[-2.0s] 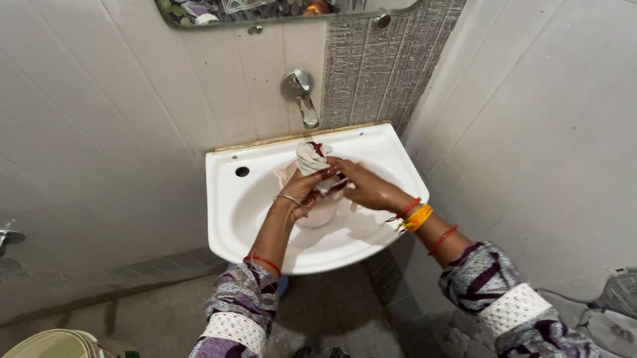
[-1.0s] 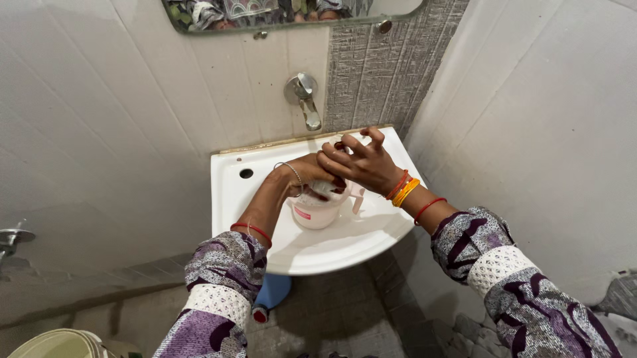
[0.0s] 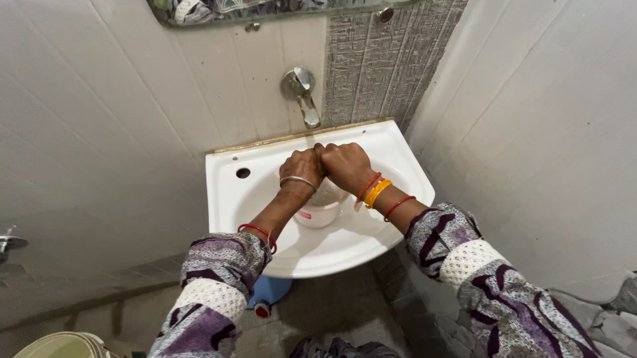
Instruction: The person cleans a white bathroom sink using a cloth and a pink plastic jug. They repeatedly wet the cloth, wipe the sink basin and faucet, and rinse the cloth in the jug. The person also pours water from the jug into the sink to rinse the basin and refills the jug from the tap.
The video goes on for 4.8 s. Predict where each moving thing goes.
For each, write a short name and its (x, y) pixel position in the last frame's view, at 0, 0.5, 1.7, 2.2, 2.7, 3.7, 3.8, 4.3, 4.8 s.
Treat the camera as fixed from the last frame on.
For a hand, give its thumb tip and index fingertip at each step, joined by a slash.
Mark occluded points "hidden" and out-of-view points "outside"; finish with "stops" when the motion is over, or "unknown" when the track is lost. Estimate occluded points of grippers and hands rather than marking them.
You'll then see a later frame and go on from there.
white cloth with maroon trim: hidden hidden (337, 118) (375, 134) (397, 190) (379, 163) (393, 173) (398, 120) (338, 138)
left hand: (322, 166)/(315, 163) (310, 161)/(311, 159) (312, 152)/(311, 140) (320, 146)/(322, 140) (326, 140)/(329, 132) (319, 139)/(324, 133) (319, 142)/(323, 135) (320, 138)/(323, 136) (322, 134)/(322, 136)
right hand: (325, 163)/(326, 160) (320, 171)/(323, 169) (352, 136)/(333, 121) (383, 141)/(368, 131) (412, 196)/(398, 174) (388, 168)/(378, 154) (403, 178)/(391, 163) (404, 118)/(393, 121) (341, 157)/(335, 129)

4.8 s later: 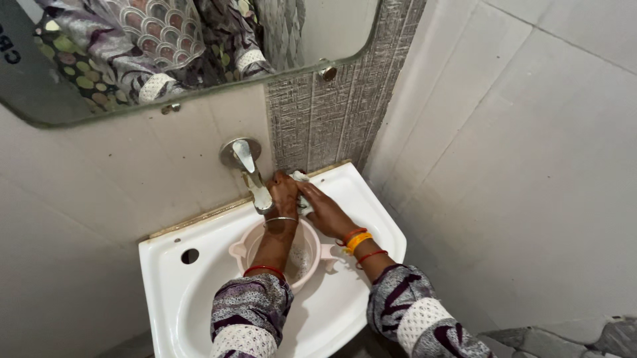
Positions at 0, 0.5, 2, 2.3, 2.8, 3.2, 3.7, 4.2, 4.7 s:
white cloth with maroon trim: (303, 194) (340, 174) (331, 203) (364, 231) (364, 216) (329, 177) (363, 188) (395, 243) (303, 188)
left hand: (284, 180)/(285, 181) (289, 182)/(288, 183) (284, 181)/(283, 187) (283, 189)/(284, 186) (285, 189)/(285, 188) (281, 192)/(283, 189) (283, 190)/(284, 188) (285, 186)/(288, 181) (309, 287)/(295, 254)
right hand: (308, 213)/(298, 185) (339, 184)/(346, 159) (331, 216)/(333, 189) (378, 240)/(374, 213) (369, 224)/(371, 203) (322, 188)/(334, 166) (359, 196)/(376, 193) (388, 252)/(399, 248) (308, 200)/(302, 184)

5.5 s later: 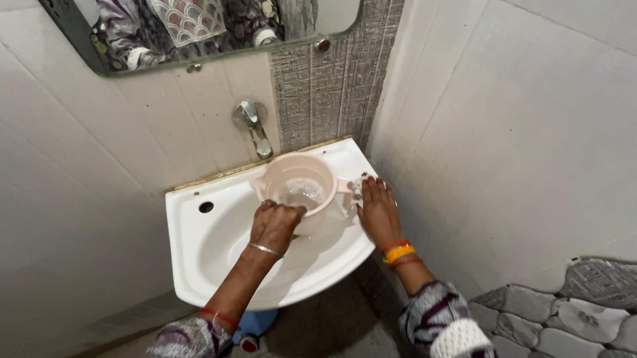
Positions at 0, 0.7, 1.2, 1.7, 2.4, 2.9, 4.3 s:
white cloth with maroon trim: (356, 196) (360, 211) (339, 243) (309, 233) (232, 284) (266, 267) (213, 201)
pink plastic jug: (299, 193) (346, 142) (346, 144) (344, 151) stops
left hand: (291, 226)/(300, 219) (338, 160)/(347, 158) (333, 164)/(351, 145) (251, 227)/(253, 201) (194, 249)/(190, 225) (193, 246)/(188, 225) (164, 254)/(146, 240)
right hand: (359, 207)/(366, 181) (364, 224)/(370, 200) (341, 254)/(344, 236) (315, 245)/(303, 232) (228, 299)/(240, 272) (277, 283)/(278, 263) (207, 219)/(212, 193)

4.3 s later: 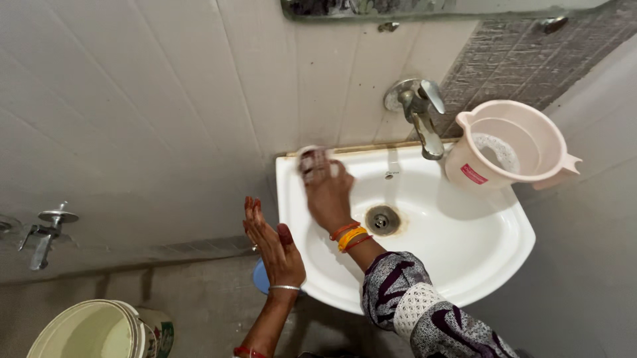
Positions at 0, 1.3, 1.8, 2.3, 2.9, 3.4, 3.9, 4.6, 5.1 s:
white cloth with maroon trim: (313, 164) (277, 210) (257, 192) (284, 260) (389, 315) (293, 166) (303, 291) (278, 200) (291, 247)
left hand: (282, 224)/(257, 199) (203, 233)/(226, 216) (197, 236)/(226, 214) (245, 207)/(254, 196) (285, 236)/(260, 222) (273, 229)/(257, 217) (253, 201)/(259, 194) (220, 231)/(228, 224) (254, 208)/(255, 204)
right hand: (303, 182)/(313, 155) (268, 245)/(276, 239) (259, 197)/(260, 189) (283, 284)/(287, 276) (411, 345)/(408, 344) (283, 185)/(277, 161) (306, 288)/(288, 278) (270, 245)/(277, 236) (282, 287)/(280, 277)

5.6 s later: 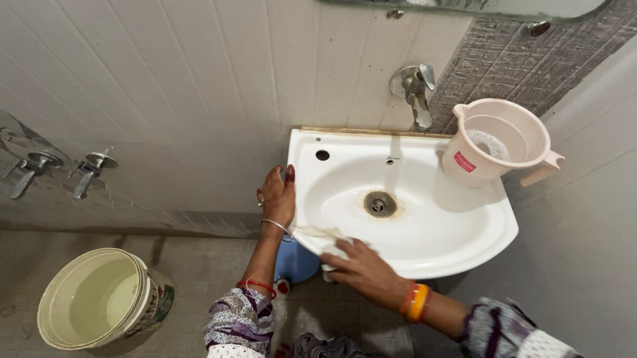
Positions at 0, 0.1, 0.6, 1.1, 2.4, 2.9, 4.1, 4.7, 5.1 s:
white cloth with maroon trim: (328, 247) (351, 260) (337, 162) (300, 155) (344, 148) (359, 140) (300, 229) (434, 270) (460, 205)
left hand: (291, 167)/(281, 167) (294, 170)/(281, 167) (288, 173)/(276, 166) (273, 170)/(262, 158) (305, 158)/(288, 137) (304, 163)/(283, 144) (309, 158)/(319, 156) (325, 172)/(323, 153) (344, 183)/(345, 161)
right hand: (336, 277)/(325, 267) (360, 282)/(350, 277) (342, 179)/(336, 158) (285, 180)/(287, 159) (341, 162)/(341, 139) (350, 148)/(349, 138) (310, 241)/(301, 243) (437, 271)/(442, 281) (473, 220)/(455, 211)

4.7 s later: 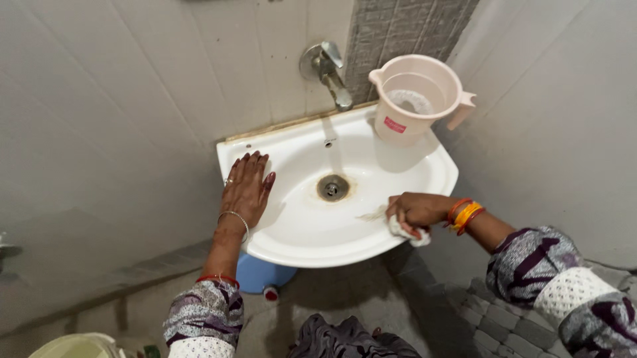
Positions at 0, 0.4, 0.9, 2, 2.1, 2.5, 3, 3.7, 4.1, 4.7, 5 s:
white cloth with maroon trim: (405, 227) (406, 159) (391, 126) hidden hidden hidden hidden (423, 78) (443, 34) (418, 50) hidden
left hand: (272, 174)/(264, 155) (295, 177)/(288, 156) (375, 136)/(367, 115) (404, 101)/(393, 63) (404, 102)/(394, 62) (406, 99)/(395, 60) (404, 98)/(398, 57) (415, 67)/(397, 41) (404, 40)/(426, 42) (396, 49)/(411, 41) (394, 50)/(412, 45)
right hand: (408, 227)/(415, 234) (422, 169)/(404, 166) (414, 119)/(407, 96) (395, 116)/(394, 118) (404, 112)/(397, 108) (405, 116)/(389, 108) (402, 109)/(396, 97) (428, 74)/(411, 66) (470, 6)/(459, 0) (420, 39)/(416, 34) (418, 32)/(416, 40)

